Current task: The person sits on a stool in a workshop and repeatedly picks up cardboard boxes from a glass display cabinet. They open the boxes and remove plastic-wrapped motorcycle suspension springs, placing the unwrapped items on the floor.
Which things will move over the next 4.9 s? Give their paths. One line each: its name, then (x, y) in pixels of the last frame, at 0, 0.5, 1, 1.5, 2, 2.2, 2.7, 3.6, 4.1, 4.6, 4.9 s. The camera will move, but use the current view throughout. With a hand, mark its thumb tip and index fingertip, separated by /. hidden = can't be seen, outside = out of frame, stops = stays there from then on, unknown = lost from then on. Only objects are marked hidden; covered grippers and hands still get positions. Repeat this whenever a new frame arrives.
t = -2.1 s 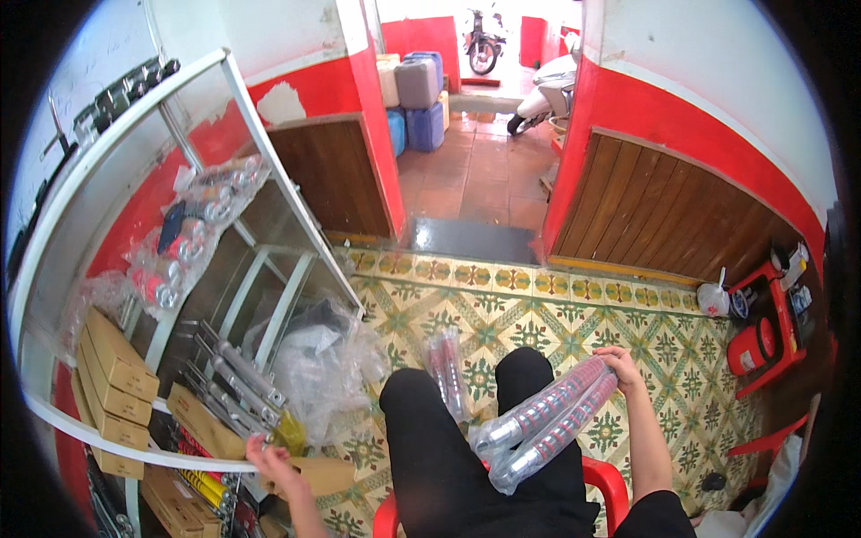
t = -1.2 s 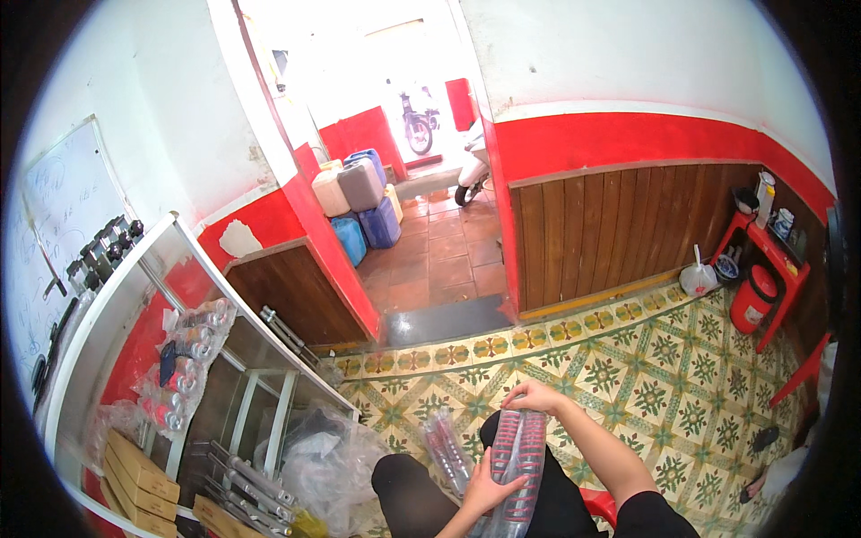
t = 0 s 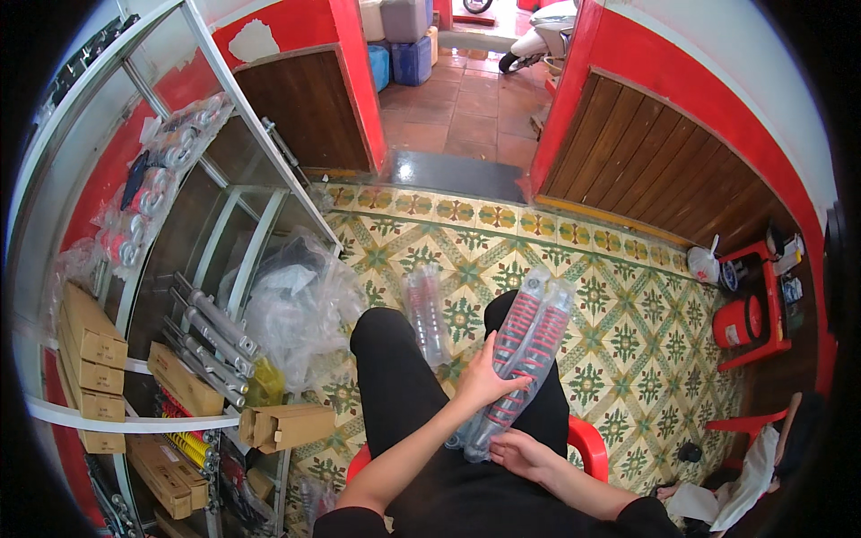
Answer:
plastic-wrapped red suspension spring: (530, 369) (532, 376) (534, 364) (508, 353) (458, 293) (456, 300) (453, 314) (448, 320) (449, 314) (450, 307) (450, 307)
plastic-wrapped red suspension spring: (506, 352) (504, 352) (467, 362) (432, 340) (377, 269) (384, 290) (382, 267) (419, 268) (425, 237) (454, 240) (464, 279)
left hand: (527, 382)/(489, 330) (527, 376)/(496, 337) (482, 358)/(479, 356) (443, 338)/(442, 337) (366, 250)/(374, 252) (373, 273)/(382, 273) (380, 266)/(385, 272) (426, 271)/(428, 276) (448, 254)/(440, 244) (474, 270)/(453, 250) (485, 269)/(446, 241)
right hand: (495, 437)/(486, 430) (497, 435)/(493, 425) (501, 433)/(501, 426) (499, 432)/(500, 423) (456, 345)/(462, 345) (454, 341)/(462, 341) (452, 349)/(459, 348) (453, 349)/(468, 347) (456, 286)/(451, 281) (447, 309)/(463, 297) (459, 344)/(473, 338)

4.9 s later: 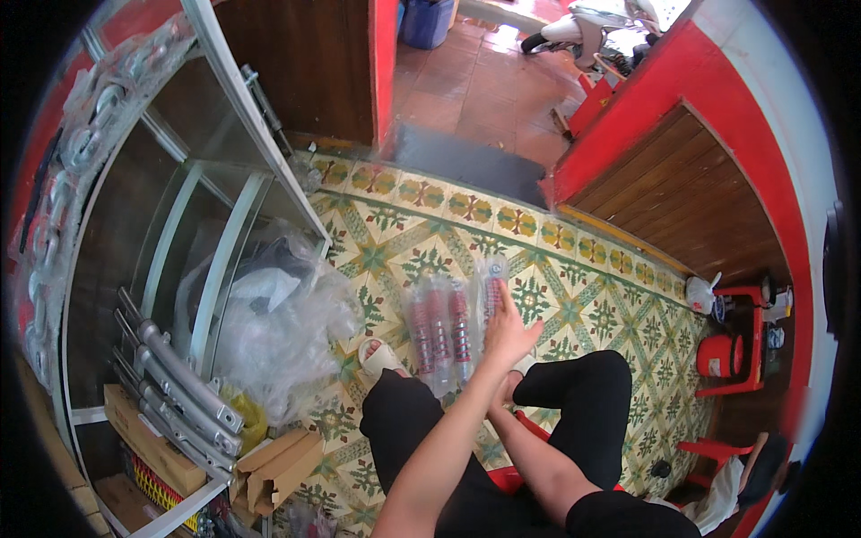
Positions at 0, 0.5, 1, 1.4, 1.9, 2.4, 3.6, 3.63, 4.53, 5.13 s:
plastic-wrapped red suspension spring: (492, 307) (494, 324) (477, 330) (481, 323) stops
left hand: (540, 318)/(498, 277) (563, 340)/(532, 296) (562, 360)/(539, 324) (557, 354)/(541, 324) (531, 314)/(519, 278) (466, 355)/(460, 327) unknown
right hand: (474, 375)/(489, 368) (491, 367)/(503, 362) (472, 373)/(483, 363) (466, 377)/(472, 363) (504, 300)/(497, 283) (520, 355)/(514, 337) (516, 359)/(509, 340) (515, 360)/(509, 341) (508, 355)/(505, 337) (502, 353)/(495, 336)

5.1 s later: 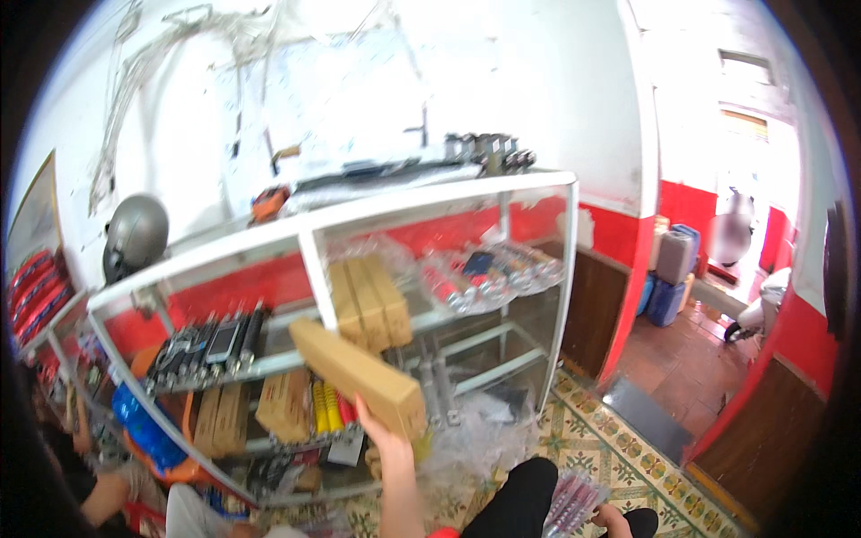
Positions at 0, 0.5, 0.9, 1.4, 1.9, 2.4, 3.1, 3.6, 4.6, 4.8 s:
long brown cardboard box: (358, 377) (449, 408) (541, 409) (565, 426) (539, 444) (556, 435) (556, 436) (559, 434) (574, 426) (573, 433)
left hand: (352, 399)/(366, 383) (449, 438)/(472, 424) (533, 463)/(524, 438) (538, 489)/(528, 445) (535, 495)/(536, 470) (534, 421)/(529, 390) (547, 453)/(538, 396) (544, 457)/(536, 396) (551, 477)/(542, 412) (551, 481)/(548, 420)
right hand: (590, 519)/(592, 510) (583, 486)/(581, 481) (549, 451)/(575, 406) (554, 482)/(582, 440) (546, 489)/(562, 454) (567, 438)/(568, 412) (572, 452)/(577, 426) (581, 410)/(592, 386) (585, 376)/(593, 370) (586, 379)/(591, 376)

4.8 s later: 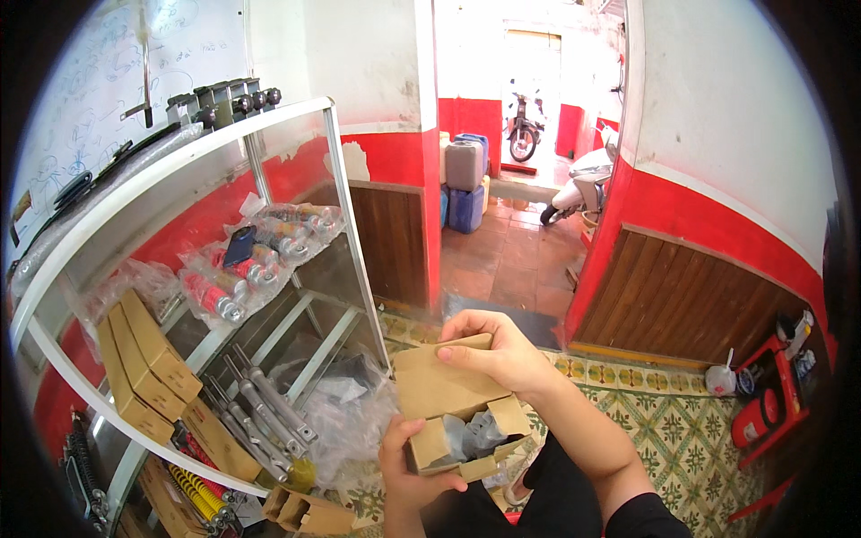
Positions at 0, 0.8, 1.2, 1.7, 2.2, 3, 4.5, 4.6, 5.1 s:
long brown cardboard box: (465, 436) (443, 444) (456, 445) (469, 442) (434, 453) (419, 458) (458, 457) (459, 461) (515, 441)
pair of plastic-wrapped red suspension springs: (472, 434) (442, 439) (458, 432) (488, 429) (441, 447) (397, 447) hidden hidden hidden
left hand: (473, 489)/(416, 421) (424, 479)/(390, 422) (452, 456)/(421, 407) (469, 466)/(421, 412) (385, 471)/(327, 433) (355, 459)/(307, 414) (408, 454)/(383, 426) (424, 466)/(401, 445) (478, 474)/(471, 456)
right hand: (441, 354)/(444, 344) (471, 377)/(467, 350) (483, 413)/(490, 375) (524, 402)/(512, 356) (527, 403)/(514, 361) (374, 420)/(347, 398) (447, 461)/(398, 428) (463, 456)/(415, 424) (582, 375)/(562, 348)

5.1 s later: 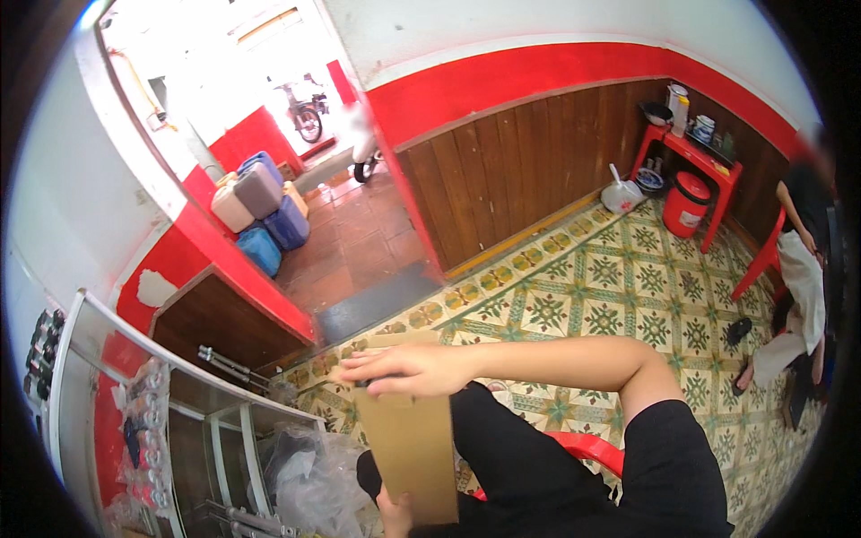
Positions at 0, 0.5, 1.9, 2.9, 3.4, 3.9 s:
long brown cardboard box: (409, 451) (502, 457) outside outside outside outside
pair of plastic-wrapped red suspension springs: hidden hidden (542, 423) (552, 386) (554, 382) (556, 378)
left hand: (408, 491)/(399, 472) (470, 477)/(454, 470) outside outside outside outside
right hand: (376, 395)/(342, 378) (539, 374)/(525, 372) (554, 360)/(547, 357) (560, 338)/(553, 341) unknown

